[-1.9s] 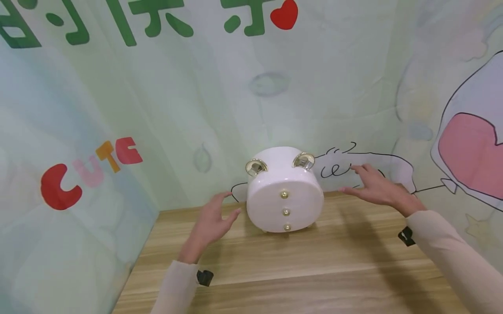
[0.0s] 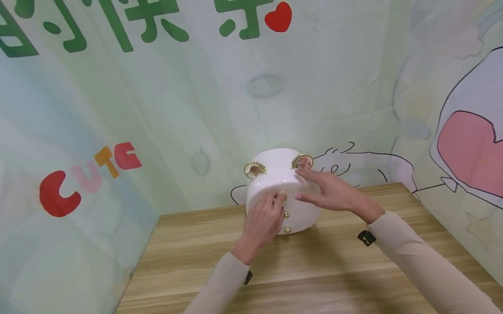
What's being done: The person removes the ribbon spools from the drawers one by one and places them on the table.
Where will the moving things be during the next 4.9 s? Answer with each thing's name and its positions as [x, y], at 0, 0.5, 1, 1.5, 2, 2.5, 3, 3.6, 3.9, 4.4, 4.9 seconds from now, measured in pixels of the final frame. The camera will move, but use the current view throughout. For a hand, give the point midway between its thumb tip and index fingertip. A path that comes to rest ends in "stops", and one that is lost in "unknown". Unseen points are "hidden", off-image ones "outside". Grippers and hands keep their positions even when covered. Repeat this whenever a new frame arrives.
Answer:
white arched drawer with gold knob: [283, 194] [283, 194] [283, 193] [283, 193] [283, 195] [283, 200] [285, 207] [287, 214] [287, 217] stops
left hand: [273, 201] [276, 197] [276, 196] [275, 196] [275, 201] [277, 208] [279, 218] [284, 231] [284, 234] [284, 236] [288, 239]

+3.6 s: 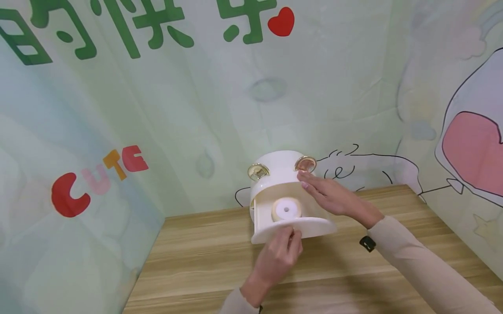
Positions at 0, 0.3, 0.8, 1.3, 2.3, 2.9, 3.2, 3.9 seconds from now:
left hand: [287, 232] [288, 235] [287, 237] [292, 240] [275, 204] [282, 207] [285, 210] [284, 214]

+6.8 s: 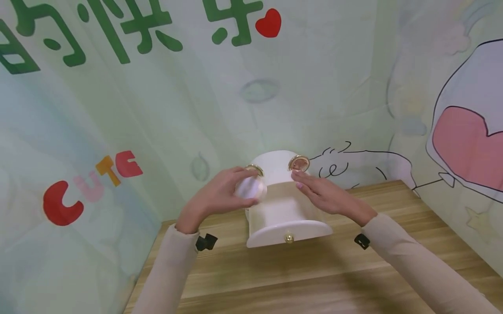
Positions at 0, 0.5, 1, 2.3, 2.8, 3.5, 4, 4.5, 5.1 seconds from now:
cream ribbon spool: [251, 189] [229, 194] [222, 207] [230, 236] stops
left hand: [249, 188] [225, 190] [218, 204] [227, 233] [227, 233] [226, 209] [239, 214] [277, 244] [282, 238]

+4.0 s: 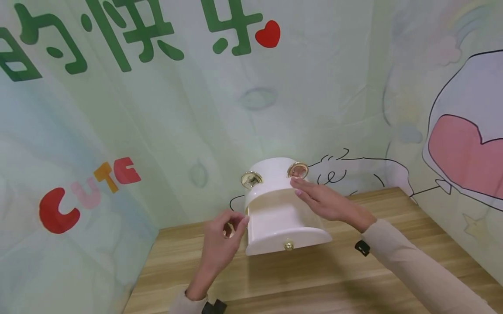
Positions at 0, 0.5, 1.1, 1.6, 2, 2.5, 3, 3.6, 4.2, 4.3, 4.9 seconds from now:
white arched drawer with gold knob: [284, 225] [284, 225] [284, 225] [285, 224] [285, 218] [283, 210] [281, 205] stops
left hand: [238, 220] [277, 250] [282, 244] [282, 243] [281, 234] [278, 220] [275, 210] [273, 205] [276, 211] [277, 215] [278, 222]

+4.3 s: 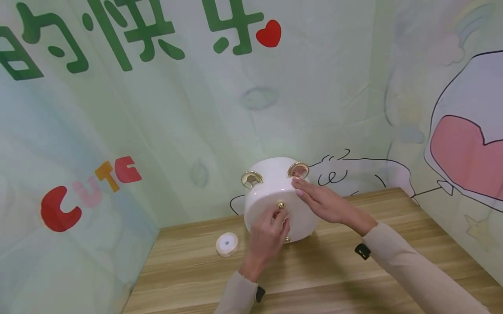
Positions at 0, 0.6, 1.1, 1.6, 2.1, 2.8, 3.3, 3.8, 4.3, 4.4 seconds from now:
white rectangular drawer with gold knob: [290, 223] [290, 223] [283, 224] [283, 224] [283, 225] [284, 230] [286, 236] [288, 241] [288, 246] [288, 245]
left hand: [277, 215] [279, 222] [278, 222] [277, 222] [277, 222] [281, 232] [282, 242] [284, 254] [285, 262] [285, 263]

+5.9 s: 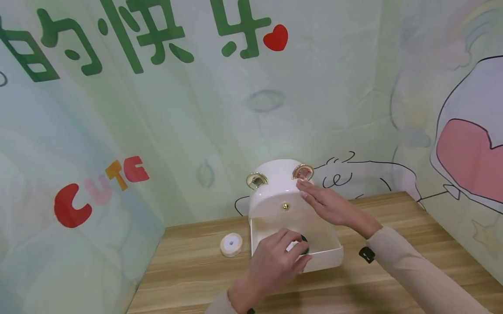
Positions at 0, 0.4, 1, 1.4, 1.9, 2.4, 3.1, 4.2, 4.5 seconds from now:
dark green ribbon spool: [297, 245] [297, 245] [297, 245] [297, 245] [297, 246] [297, 246] [308, 240] [258, 214] [238, 220]
left hand: [298, 247] [296, 239] [292, 237] [292, 241] [294, 245] [291, 247] [300, 244] [256, 215] [236, 221]

